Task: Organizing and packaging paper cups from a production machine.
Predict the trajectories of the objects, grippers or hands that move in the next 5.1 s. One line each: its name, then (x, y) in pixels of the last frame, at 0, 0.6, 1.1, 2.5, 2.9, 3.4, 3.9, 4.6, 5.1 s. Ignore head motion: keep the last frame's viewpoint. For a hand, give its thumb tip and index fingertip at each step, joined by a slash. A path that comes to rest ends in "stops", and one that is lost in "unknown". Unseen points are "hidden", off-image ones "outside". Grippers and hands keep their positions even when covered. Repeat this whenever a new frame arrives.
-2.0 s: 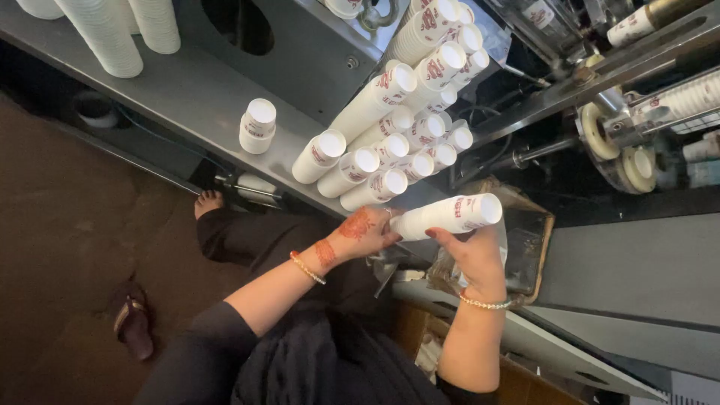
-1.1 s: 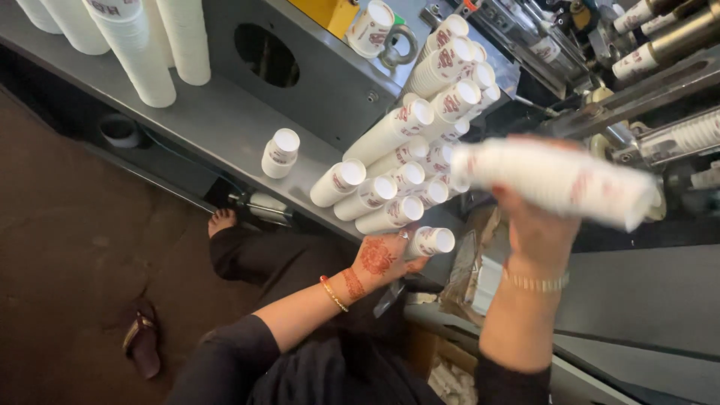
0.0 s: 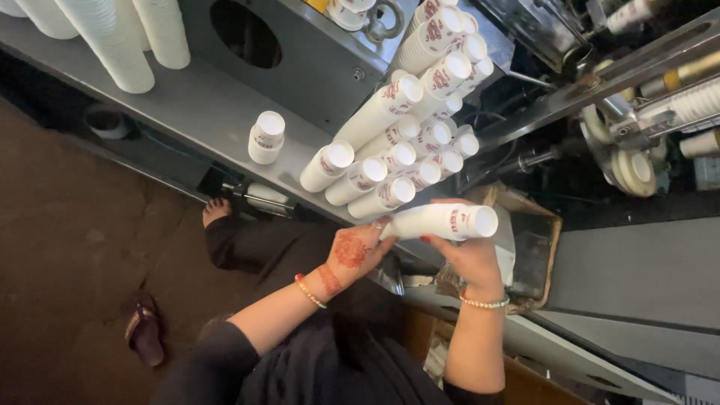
printed white paper cup stack: (441, 222) (439, 218) (495, 231) hidden hidden hidden hidden hidden hidden
short paper cup stack: (267, 137) (267, 137) (267, 137) (412, 256) (425, 213) (422, 214) (467, 230) (393, 219) (403, 224)
tall paper cup stack: (110, 43) (110, 43) (110, 43) (110, 43) (110, 43) (110, 43) (110, 43) outside (223, 121)
clear plastic sleeve: (388, 273) (374, 281) (371, 290) hidden (381, 276) (374, 270) hidden hidden hidden
left hand: (399, 241)/(390, 213) (400, 229)/(387, 237) (418, 221)/(405, 236) (387, 273)/(390, 238) (393, 229)/(383, 230) (402, 226)/(390, 240) (420, 211)/(406, 225) (148, 63)/(101, 54) (237, 168)/(206, 142)
right hand: (423, 238)/(434, 206) (416, 234)/(427, 203) (453, 235)/(471, 207) (392, 268)/(405, 236) (417, 227)/(437, 199) (412, 230)/(427, 205) (444, 236)/(468, 208) (380, 225)/(401, 206) (387, 232)/(403, 214)

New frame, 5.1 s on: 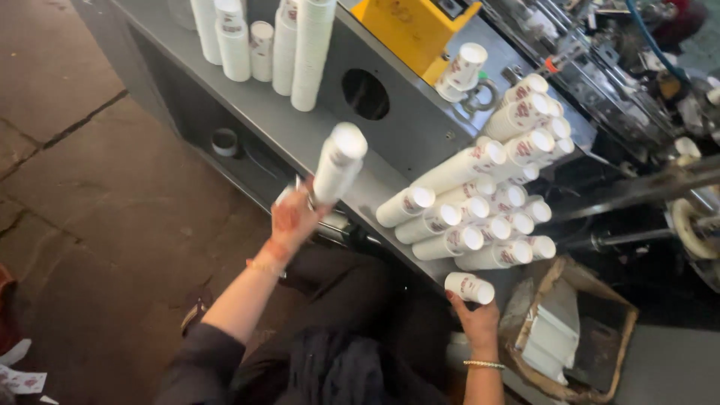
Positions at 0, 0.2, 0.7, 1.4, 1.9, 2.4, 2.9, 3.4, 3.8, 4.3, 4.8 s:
short paper cup stack: (469, 288) (528, 317) hidden hidden hidden hidden hidden hidden hidden hidden hidden
tall paper cup stack: (339, 164) (415, 253) (503, 307) (499, 285) (545, 296) (466, 296) (461, 280) stops
very tall paper cup stack: (312, 51) (312, 51) (312, 51) (312, 51) (312, 51) (312, 51) (317, 71) (324, 61) (347, 150) (408, 312) (594, 361)
left hand: (333, 204)/(316, 179) (385, 279)/(381, 248) (449, 311)/(443, 285) (458, 293)/(447, 298) (476, 288)/(459, 310) (408, 282)/(400, 284) (309, 101)/(289, 104) (324, 131)/(307, 117) (332, 197)/(321, 171) (359, 289)/(353, 256) (373, 285)/(371, 253)
right hand: (450, 294)/(468, 279) (488, 311)/(507, 285) (483, 321)/(505, 299) (479, 296)/(497, 272) (505, 297)/(529, 278) (443, 303)/(463, 293) (457, 300)/(466, 296) (462, 293)/(465, 290) (461, 307)/(457, 304) (382, 298)/(396, 264) (511, 317)/(536, 295)

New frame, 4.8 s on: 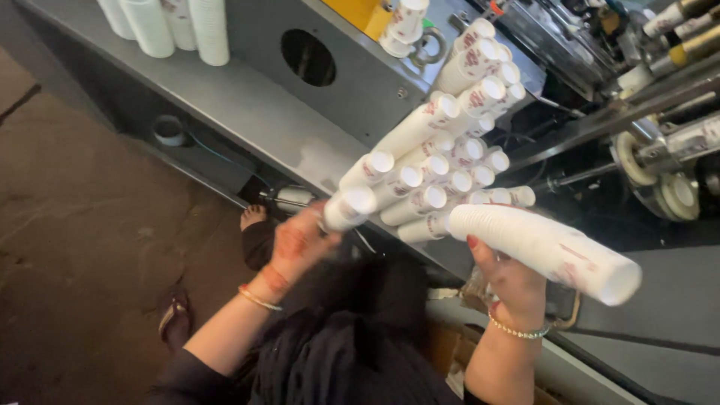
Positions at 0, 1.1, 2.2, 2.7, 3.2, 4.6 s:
very tall paper cup stack: (542, 247) (480, 224) hidden hidden hidden hidden
short paper cup stack: (348, 209) (307, 128) stops
clear plastic sleeve: hidden (410, 290) hidden (413, 271) (419, 279) (432, 310)
left hand: (339, 234)/(333, 203) (430, 236)/(415, 250) (395, 237)/(389, 244) (432, 237)/(412, 254) (430, 241)/(411, 258) (422, 274)/(426, 273)
right hand: (471, 234)/(491, 210) (444, 240)/(463, 220) (405, 239)/(425, 230) (451, 235)/(466, 212) (504, 196)/(528, 180) (458, 285)/(429, 286)

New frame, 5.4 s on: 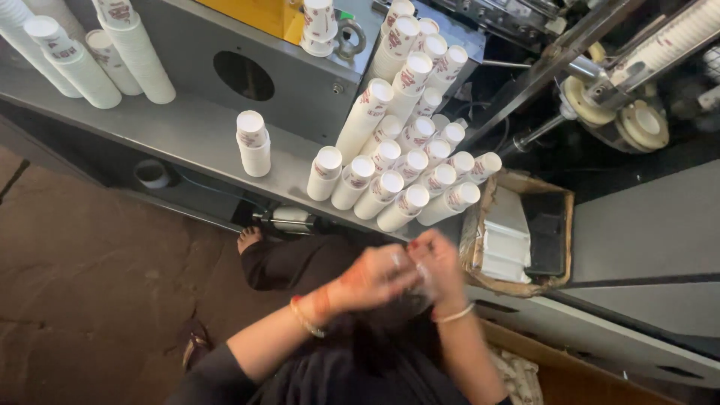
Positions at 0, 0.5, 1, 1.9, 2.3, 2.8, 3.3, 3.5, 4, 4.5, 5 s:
medium paper cup stack: (403, 209) (399, 236) (394, 313) hidden hidden hidden hidden hidden hidden hidden hidden
clear plastic sleeve: (416, 283) (434, 237) (394, 304) hidden hidden hidden hidden hidden hidden hidden hidden
clear plastic sleeve: hidden hidden hidden hidden (494, 231) (458, 268) (413, 288) (418, 287) (456, 278) (484, 289) (490, 216)
left hand: (416, 282)/(412, 277) (376, 230)/(377, 232) (408, 239)/(409, 233) (422, 264)/(416, 267) (398, 250)/(393, 256) (450, 259)/(449, 241) (381, 232)/(387, 243) (426, 269)/(425, 262) (418, 249)/(422, 238) (446, 285)/(441, 280) (429, 213)/(427, 208)
right hand: (416, 246)/(417, 249) (409, 224)/(409, 214) (406, 267)/(402, 263) (529, 237)/(528, 240) (503, 208)/(505, 207) (481, 274)/(481, 270) (470, 277)/(464, 273) (465, 288)/(461, 285) (447, 270)/(446, 272) (442, 254)/(444, 259) (467, 200)/(465, 196)

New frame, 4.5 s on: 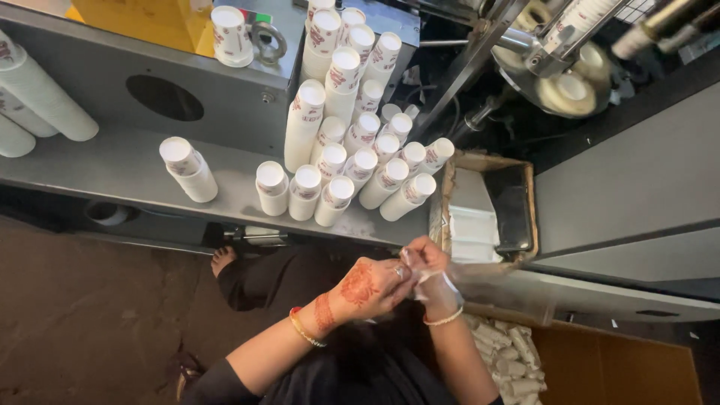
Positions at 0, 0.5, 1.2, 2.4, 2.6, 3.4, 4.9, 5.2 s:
medium paper cup stack: (407, 197) (403, 210) (380, 324) hidden hidden hidden hidden hidden
medium paper cup stack: (435, 156) (435, 156) (435, 156) (435, 156) (435, 156) (372, 217) (365, 211) (368, 245)
clear plastic sleeve: (450, 281) (451, 204) (379, 315) hidden hidden hidden hidden hidden
clear plastic sleeve: hidden hidden hidden (365, 276) (372, 294) (361, 312) (385, 225) (406, 243)
left hand: (410, 284)/(404, 279) (389, 210)/(387, 205) (376, 246)/(376, 236) (350, 233)/(355, 241) (362, 251)/(365, 250) (383, 284)/(372, 284) (357, 217)/(363, 216) (342, 240)/(342, 240)
right hand: (406, 250)/(409, 255) (426, 191)/(424, 186) (386, 264)/(384, 260) (385, 294)/(377, 292) (383, 297)/(378, 296) (376, 216)/(391, 204) (397, 196)/(394, 194) (376, 230)/(374, 224)

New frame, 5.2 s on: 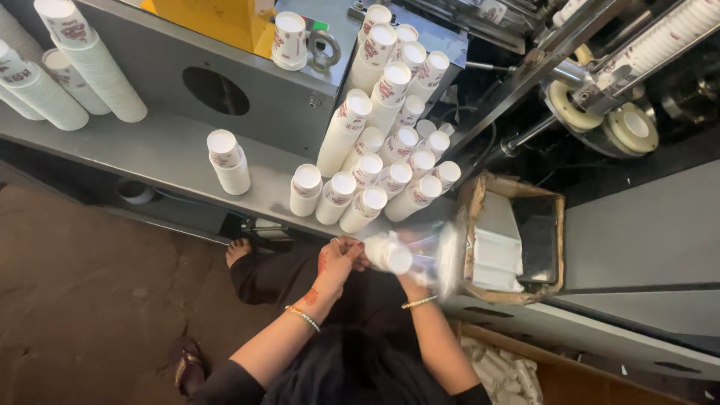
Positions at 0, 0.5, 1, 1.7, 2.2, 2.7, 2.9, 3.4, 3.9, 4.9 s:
medium paper cup stack: (388, 253) (386, 337) (371, 360) hidden hidden hidden hidden hidden hidden hidden
clear plastic sleeve: (425, 255) (387, 327) (372, 358) hidden hidden hidden hidden hidden hidden hidden
clear plastic sleeve: hidden hidden hidden hidden hidden (476, 235) (504, 221) (453, 279) (423, 274) (401, 310)
left hand: (362, 245)/(361, 245) (397, 255)/(399, 250) (409, 333)/(399, 317) (440, 305)/(443, 326) unknown
right hand: (397, 239)/(395, 233) (397, 279)/(398, 274) (391, 356)/(400, 337) (491, 197)/(490, 193) (474, 201)/(479, 196) (488, 209)/(493, 210) (523, 229)/(527, 228) (471, 281)/(474, 277) (466, 277)/(464, 275) (411, 236)/(412, 225)

